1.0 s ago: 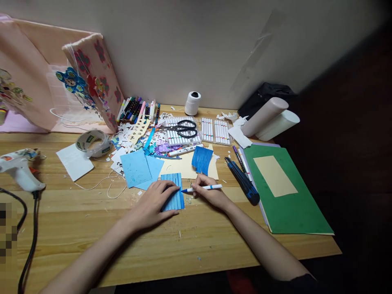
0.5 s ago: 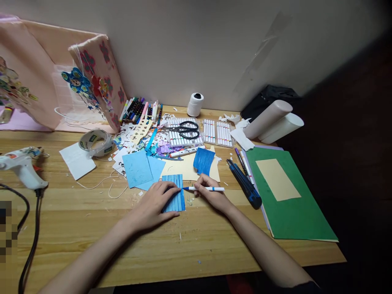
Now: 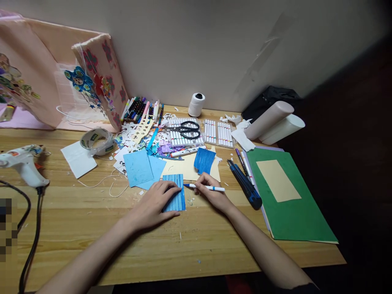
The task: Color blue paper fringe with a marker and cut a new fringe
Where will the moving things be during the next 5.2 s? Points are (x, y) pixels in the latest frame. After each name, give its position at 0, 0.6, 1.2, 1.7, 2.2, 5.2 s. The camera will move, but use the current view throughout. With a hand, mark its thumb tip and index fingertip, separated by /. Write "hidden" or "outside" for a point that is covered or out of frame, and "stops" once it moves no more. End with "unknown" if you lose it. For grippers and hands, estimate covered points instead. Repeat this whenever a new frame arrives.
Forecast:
left hand: (179, 213)/(184, 190) (179, 213)/(184, 191) (179, 213)/(184, 190) (180, 213)/(184, 190) (180, 213)/(184, 190) (182, 212)/(192, 204)

